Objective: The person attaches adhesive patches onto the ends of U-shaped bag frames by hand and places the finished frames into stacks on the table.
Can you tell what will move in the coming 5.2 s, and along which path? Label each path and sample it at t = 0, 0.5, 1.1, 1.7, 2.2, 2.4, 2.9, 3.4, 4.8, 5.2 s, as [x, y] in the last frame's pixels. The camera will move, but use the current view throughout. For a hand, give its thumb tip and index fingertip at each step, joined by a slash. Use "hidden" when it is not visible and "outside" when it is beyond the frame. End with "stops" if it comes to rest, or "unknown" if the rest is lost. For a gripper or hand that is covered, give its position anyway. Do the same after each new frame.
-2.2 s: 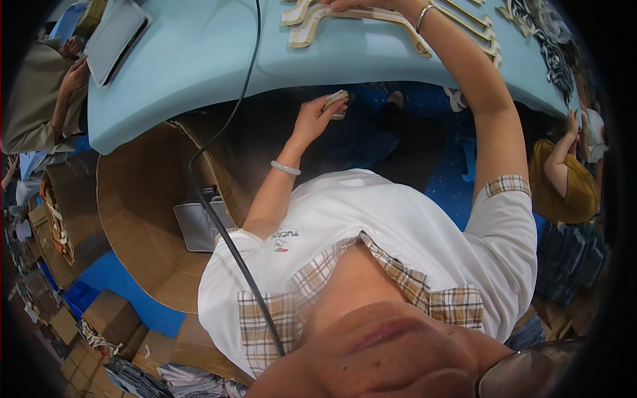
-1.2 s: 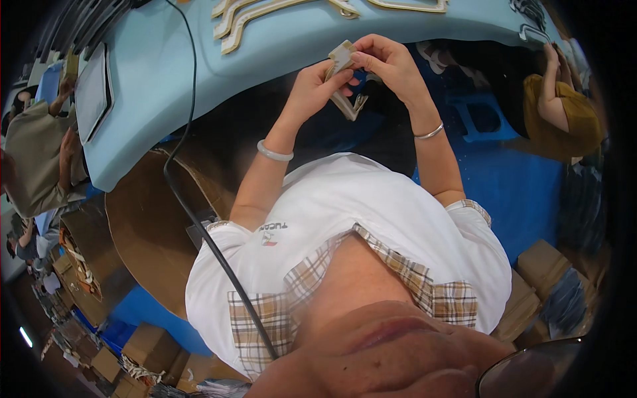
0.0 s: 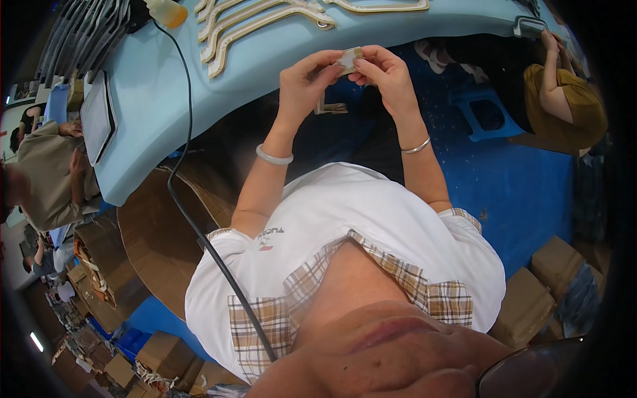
beige U-shaped bag frame: [321, 100] [303, 119] [315, 109] [312, 107] [317, 96] [321, 87] outside outside outside outside
left hand: [337, 68]/[338, 54] [335, 69]/[341, 62] [338, 66]/[335, 65] [341, 69]/[339, 71] [353, 50]/[352, 53] [359, 35]/[357, 36] outside outside outside outside
right hand: [359, 60]/[353, 54] [356, 59]/[349, 59] [347, 64]/[347, 66] [347, 67]/[350, 69] [364, 44]/[366, 49] [370, 29]/[369, 34] outside unknown

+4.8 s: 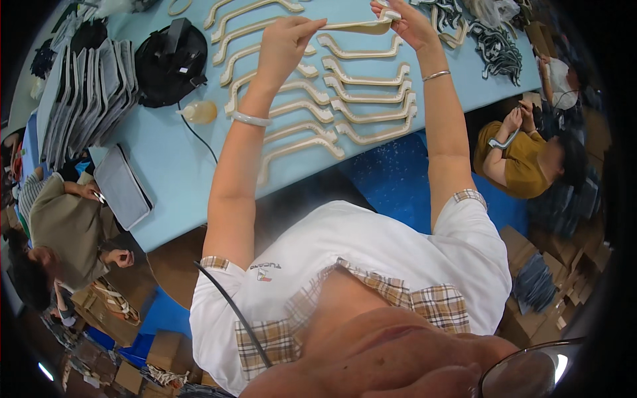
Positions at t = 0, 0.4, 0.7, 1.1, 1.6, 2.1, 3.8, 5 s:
beige U-shaped bag frame: hidden hidden outside outside outside outside [379, 98] [369, 114]
left hand: [316, 32]/[325, 22] [334, 30]/[348, 23] [344, 28]/[355, 24] [348, 39]/[355, 36] [352, 44]/[356, 35] [322, 2]/outside [322, 36]/[319, 17] [313, 28]/[311, 24]
right hand: [394, 1]/outside [394, 16]/[392, 2] [391, 15]/[391, 6] [385, 6]/outside outside outside [342, 25]/[338, 24] [328, 32]/[326, 30]

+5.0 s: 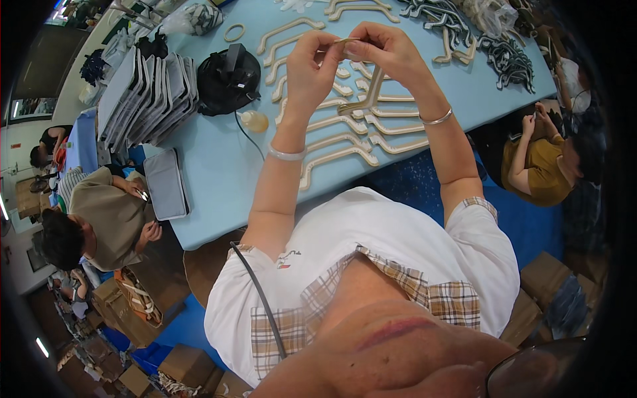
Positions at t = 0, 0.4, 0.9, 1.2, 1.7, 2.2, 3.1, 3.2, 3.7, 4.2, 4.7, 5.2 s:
beige U-shaped bag frame: [375, 85] [377, 85] [373, 84] [368, 82] [384, 66] [371, 66] [322, 102] [323, 101] [319, 110] [330, 102] [333, 105] [337, 90]
left hand: [340, 44]/[339, 42] [336, 46]/[337, 45] [334, 40]/[337, 40] [337, 34]/[339, 35] [355, 99]/[365, 109] [314, 49]/[320, 46] [337, 53]/[334, 29] [339, 54]/[336, 30] [340, 58]/[349, 42] [341, 47]/[337, 45] [346, 53]/[344, 54] [352, 43]/[352, 46]
right hand: [350, 46]/[349, 46] [344, 47]/[349, 51] [347, 41]/[349, 45] [349, 39]/[351, 42] outside/[421, 3] [436, 36]/[430, 31] [354, 40]/[350, 35] [355, 40]/[351, 35] [360, 39]/[354, 38] [351, 42]/[349, 41] [353, 46]/[352, 50] [365, 37]/[366, 43]

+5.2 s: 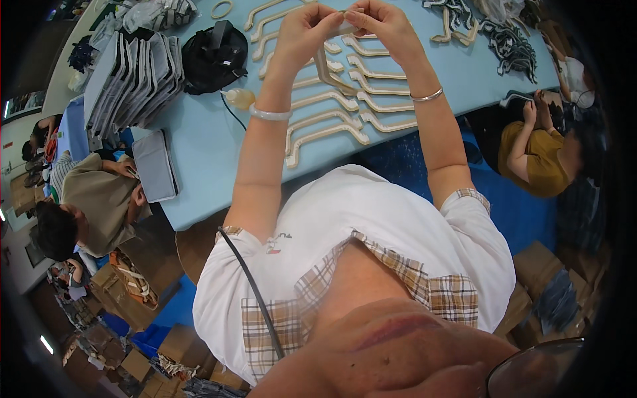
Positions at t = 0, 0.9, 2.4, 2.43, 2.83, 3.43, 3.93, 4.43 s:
beige U-shaped bag frame: [321, 66] outside [377, 20] [376, 20] [376, 15] [369, 9] hidden hidden
beige U-shaped bag frame: hidden hidden hidden hidden outside outside [360, 33] [366, 56]
left hand: [340, 17]/[340, 19] [353, 28]/[358, 22] [368, 23]/[373, 18] [369, 23]/[374, 17] [374, 20]/[375, 10] outside [341, 8]/[320, 0] [319, 17]/[302, 2]
right hand: [354, 10]/[356, 17] outside outside outside outside outside [352, 2]/[343, 1] [338, 9]/[334, 9]

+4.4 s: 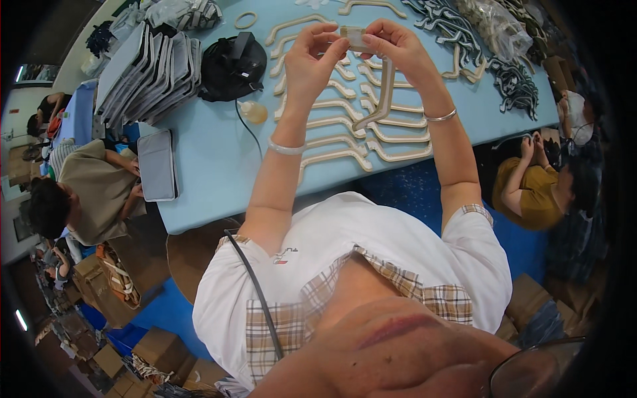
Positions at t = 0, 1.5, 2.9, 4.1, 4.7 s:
beige U-shaped bag frame: [386, 88] [394, 102] [381, 96] [369, 115] [349, 121]
left hand: [348, 44]/[333, 28] [332, 52]/[326, 41] [333, 44]/[331, 40] [341, 58]/[340, 60] [351, 58]/[353, 64]
right hand: [366, 40]/[361, 39] [349, 48]/[347, 43] [341, 44]/[340, 41] [340, 61]/[341, 74] [350, 66]/[355, 76]

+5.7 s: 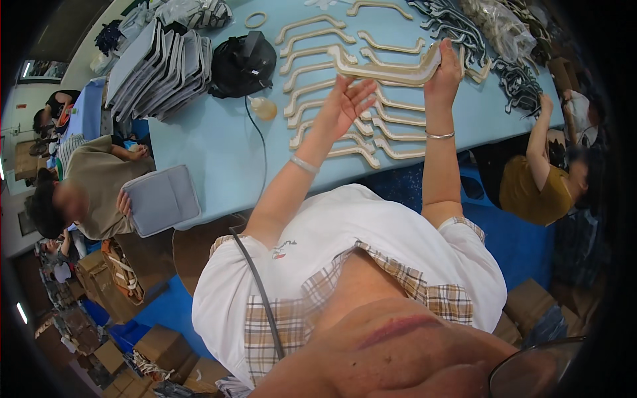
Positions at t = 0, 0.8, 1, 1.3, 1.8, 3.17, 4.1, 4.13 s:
beige U-shaped bag frame: [386, 74] [356, 71] [350, 69] [353, 91] [340, 86] [325, 89] [332, 83] [331, 84]
left hand: [340, 75]/[361, 74] [324, 47]/[336, 49] [345, 46]/[352, 47] [358, 44]/[355, 34] [361, 39]/[362, 18] [356, 41]/[359, 34] [360, 37]/[356, 38] [359, 37]/[356, 38]
right hand: [451, 44]/[440, 46] [418, 63]/[412, 68] [422, 37]/[410, 33] [384, 28]/[376, 22] [380, 33]/[373, 24] [375, 31]/[366, 31] [368, 34]/[371, 40] [368, 33]/[371, 41]

